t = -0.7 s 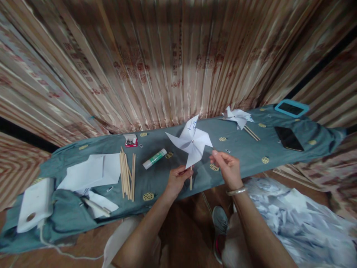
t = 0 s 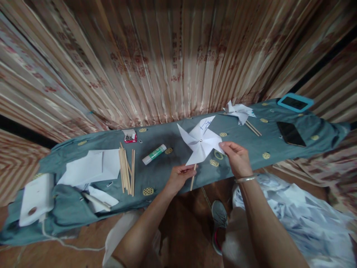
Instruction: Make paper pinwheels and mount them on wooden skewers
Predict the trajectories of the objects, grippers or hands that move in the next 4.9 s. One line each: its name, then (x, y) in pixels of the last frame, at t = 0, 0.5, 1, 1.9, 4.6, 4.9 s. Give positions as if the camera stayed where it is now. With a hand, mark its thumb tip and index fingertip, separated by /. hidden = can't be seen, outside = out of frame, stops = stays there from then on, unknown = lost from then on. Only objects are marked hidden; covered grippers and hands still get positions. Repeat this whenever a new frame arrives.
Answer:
white paper pinwheel on a skewer: (201, 141) (195, 137) (194, 136) (186, 132) (229, 114) (229, 114)
left hand: (199, 172)/(197, 166) (195, 167)/(193, 161) (195, 166)/(193, 162) (191, 161)/(189, 157) (88, 222)/(85, 232) (97, 179)/(95, 172)
right hand: (219, 144)/(220, 146) (205, 153)/(208, 157) (196, 157)/(201, 164) (191, 162)/(193, 166) (171, 179)/(170, 180) (172, 178)/(171, 179)

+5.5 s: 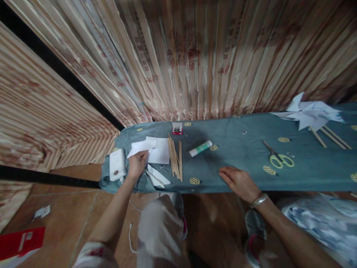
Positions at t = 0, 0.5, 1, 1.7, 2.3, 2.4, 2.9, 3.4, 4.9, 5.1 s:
small white paper square: (141, 147) (142, 147) (143, 148) (235, 164) (234, 170) (233, 170) (185, 153) (145, 150) (151, 154) (151, 154)
left hand: (147, 153)/(149, 152) (150, 152)/(148, 152) (141, 147)/(141, 146) (245, 177)/(246, 178) (238, 188)/(241, 187) (237, 187)/(238, 187) (177, 148)/(178, 147) (149, 154)/(150, 154) (160, 157)/(159, 161) (160, 155)/(157, 161)
right hand: (221, 173)/(218, 173) (221, 174)/(218, 176) (220, 175)/(217, 176) (246, 180)/(243, 165) (247, 184)/(244, 169) (245, 184)/(241, 171) (243, 182)/(239, 169) (240, 181)/(236, 170) stops

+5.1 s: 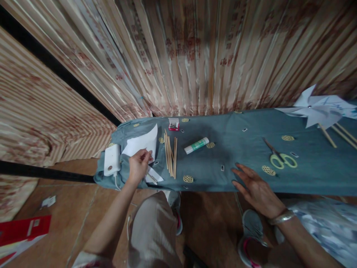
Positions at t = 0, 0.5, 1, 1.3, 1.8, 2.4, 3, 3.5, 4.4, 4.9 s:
white paper square: (149, 143) (205, 144) (238, 166) (238, 161) (235, 159) (231, 157) (231, 156) (236, 158) (234, 161) (257, 160)
left hand: (152, 152)/(150, 158) (209, 168)/(212, 165) (239, 187)/(240, 187) (235, 179)/(235, 174) (224, 166)/(224, 154) (238, 183)/(240, 167) (237, 185)/(238, 168) (228, 183)/(231, 167) (215, 175)/(218, 158) (232, 175)/(248, 166)
right hand: (234, 182)/(232, 171) (241, 178)/(239, 166) (257, 183)/(258, 165) (252, 176)/(244, 172) (247, 156)/(244, 158) (241, 152)/(241, 154) (240, 154)/(241, 150) (257, 163)/(268, 151) (250, 167)/(252, 167) (246, 176)/(243, 172)

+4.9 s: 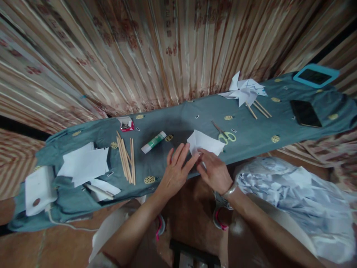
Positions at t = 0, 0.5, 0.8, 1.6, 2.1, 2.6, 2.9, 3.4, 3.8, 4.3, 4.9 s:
white paper square: (204, 145) (193, 157) (191, 156) (185, 152) (185, 151) (185, 152) (185, 152) (185, 151) (185, 151) (186, 153) (183, 154)
left hand: (188, 165)/(196, 153) (182, 164)/(186, 165) (180, 169)/(184, 167) (174, 160)/(174, 151) (174, 158)/(176, 154) (174, 159)/(176, 154) (174, 159)/(175, 154) (186, 170)/(190, 160) (187, 172)/(190, 160) (166, 180)/(169, 167) (163, 167)/(166, 160)
right hand: (199, 163)/(196, 160) (200, 177)/(192, 161) (204, 167)/(196, 165) (197, 149)/(200, 152) (197, 148)/(200, 152) (197, 148)/(200, 151) (197, 149)/(200, 150) (196, 149)/(200, 149) (192, 155)/(195, 142) (210, 152)/(214, 140) (190, 155)/(194, 145)

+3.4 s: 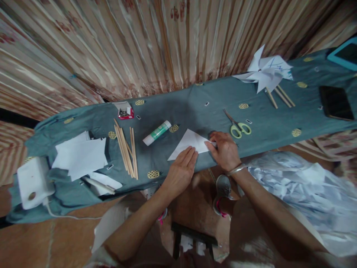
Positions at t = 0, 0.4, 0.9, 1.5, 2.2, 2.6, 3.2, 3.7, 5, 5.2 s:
white paper square: (191, 144) (192, 143) (192, 146) (190, 147) (188, 132) (198, 138) (199, 138) (192, 127) (167, 110) (173, 112)
green-handled scissors: (237, 127) (237, 127) (237, 127) (237, 127) (237, 127) (237, 127) (236, 127) (231, 125) (205, 153) (204, 151)
left hand: (192, 165)/(197, 154) (194, 167)/(197, 154) (171, 175)/(174, 162) (168, 162)/(170, 154) (166, 141)/(169, 137) (174, 143)/(182, 146) (185, 144)/(181, 140) (174, 130)/(171, 128) (151, 119)/(149, 117) (157, 118)/(155, 118)
right hand: (205, 141)/(208, 141) (200, 149)/(204, 134) (220, 146)/(225, 132) (197, 148)/(201, 137) (209, 137)/(208, 136) (220, 140)/(219, 139) (240, 133)/(238, 125) (235, 132)/(235, 128) (207, 161)/(194, 155) (207, 159)/(194, 154)

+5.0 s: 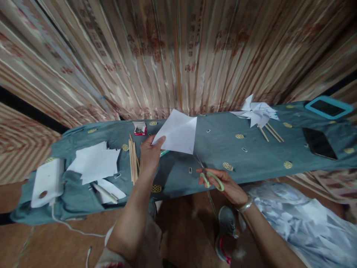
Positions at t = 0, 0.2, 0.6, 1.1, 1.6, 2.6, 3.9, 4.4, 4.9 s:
white paper square: (178, 132) (183, 134) (186, 135) (187, 136) (187, 136) (187, 136) (189, 139) (189, 140) (192, 142)
left hand: (165, 137)/(163, 136) (170, 138)/(168, 137) (173, 139)/(171, 138) (173, 139)/(171, 138) (173, 140)/(171, 138) (174, 141)/(172, 140) (176, 143)/(173, 142) (176, 143)/(173, 143) (179, 145)/(176, 145)

